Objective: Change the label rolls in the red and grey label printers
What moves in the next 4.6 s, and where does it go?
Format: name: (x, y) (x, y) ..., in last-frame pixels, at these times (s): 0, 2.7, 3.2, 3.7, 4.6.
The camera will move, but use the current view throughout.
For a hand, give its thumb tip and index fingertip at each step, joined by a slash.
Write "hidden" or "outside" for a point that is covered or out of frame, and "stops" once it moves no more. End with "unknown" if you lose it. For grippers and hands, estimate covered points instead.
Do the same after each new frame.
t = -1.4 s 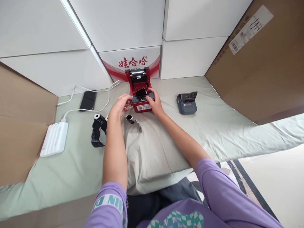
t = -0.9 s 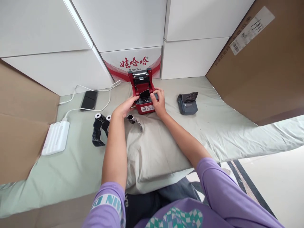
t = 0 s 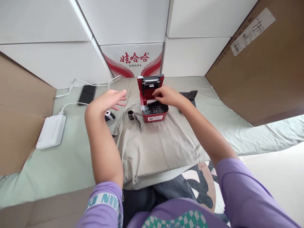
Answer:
right hand: (157, 100)/(154, 100) (154, 99)/(152, 97) (154, 101)/(151, 97) (155, 88)/(156, 94) (158, 100)/(154, 91)

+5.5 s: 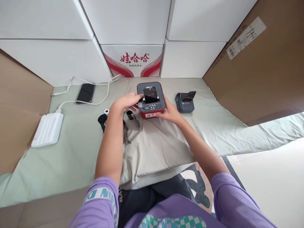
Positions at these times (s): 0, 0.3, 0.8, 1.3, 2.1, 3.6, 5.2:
red label printer: (151, 100) (144, 88) (143, 92) stops
small grey label printer: (185, 103) (185, 103) (185, 103) (183, 100) (175, 103) stops
black label roll: hidden hidden hidden hidden hidden (176, 98) (107, 93)
left hand: (145, 95)/(141, 100) (136, 83)/(137, 92) (136, 81)/(135, 80) (168, 107)/(172, 101) (165, 112)/(168, 102) stops
right hand: (152, 116)/(156, 93) (144, 98)/(152, 78) (149, 99)/(159, 82) (176, 109)/(193, 96) (167, 111)/(183, 98) (182, 92)/(179, 90) (115, 93)/(101, 93)

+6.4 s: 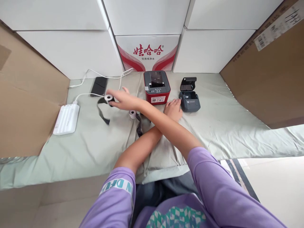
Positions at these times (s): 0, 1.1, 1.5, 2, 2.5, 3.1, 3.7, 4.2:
white label roll with dark strip: (109, 99) (190, 92) (189, 95) (189, 96) (189, 96) hidden hidden hidden
left hand: (178, 109)/(180, 100) (178, 110)/(181, 100) (177, 111)/(181, 100) (183, 107)/(188, 99) (181, 105)/(186, 103) (178, 103)/(184, 96) (176, 106)/(183, 98) (175, 106)/(181, 98)
right hand: (111, 102)/(105, 100) (190, 94)/(187, 90) (189, 96)/(185, 93) (196, 87)/(194, 83) (194, 90)/(191, 86) (191, 95)/(188, 92) (191, 97)/(189, 91) (193, 97)/(190, 90)

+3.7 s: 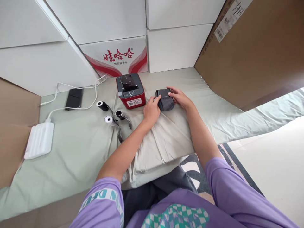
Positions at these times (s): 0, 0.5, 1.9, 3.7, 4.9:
red label printer: (131, 91) (131, 91) (131, 91) (131, 90) (141, 98)
small grey label printer: (165, 99) (164, 100) hidden (169, 93) (169, 93)
label roll with long black strip: hidden hidden hidden (127, 80) (139, 90)
left hand: (155, 106)/(160, 96) (154, 106)/(158, 96) (153, 105)/(153, 98) (124, 91)/(126, 95) (136, 95)/(137, 95)

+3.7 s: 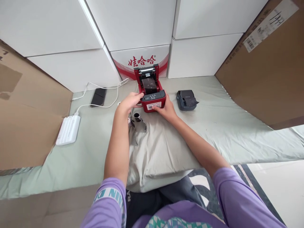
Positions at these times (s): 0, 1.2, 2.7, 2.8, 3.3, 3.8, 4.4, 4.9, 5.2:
red label printer: (152, 95) (159, 103) stops
label roll with long black strip: (149, 85) (158, 95) hidden hidden hidden (109, 122) stops
white label roll with dark strip: hidden hidden (126, 121) (127, 121) (117, 115) (157, 97) (158, 101) hidden hidden
left hand: (144, 95)/(147, 99) (155, 99)/(155, 100) (128, 123)/(127, 116) (130, 123)/(130, 118) (120, 111)/(122, 106) (160, 97)/(161, 94) (161, 94)/(161, 94) unknown
right hand: (151, 108)/(161, 89) (158, 117)/(169, 99) stops

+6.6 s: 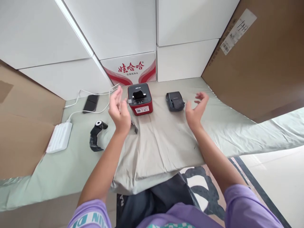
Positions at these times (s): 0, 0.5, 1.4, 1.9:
small grey label printer: (175, 101) (174, 100) (168, 120) (168, 121)
left hand: (125, 100)/(121, 89) (163, 128)/(170, 124) (154, 127)/(161, 118) (154, 126)/(161, 118)
right hand: (182, 104)/(194, 91) (170, 107)/(177, 98) (161, 129)/(174, 115) (160, 128)/(175, 114)

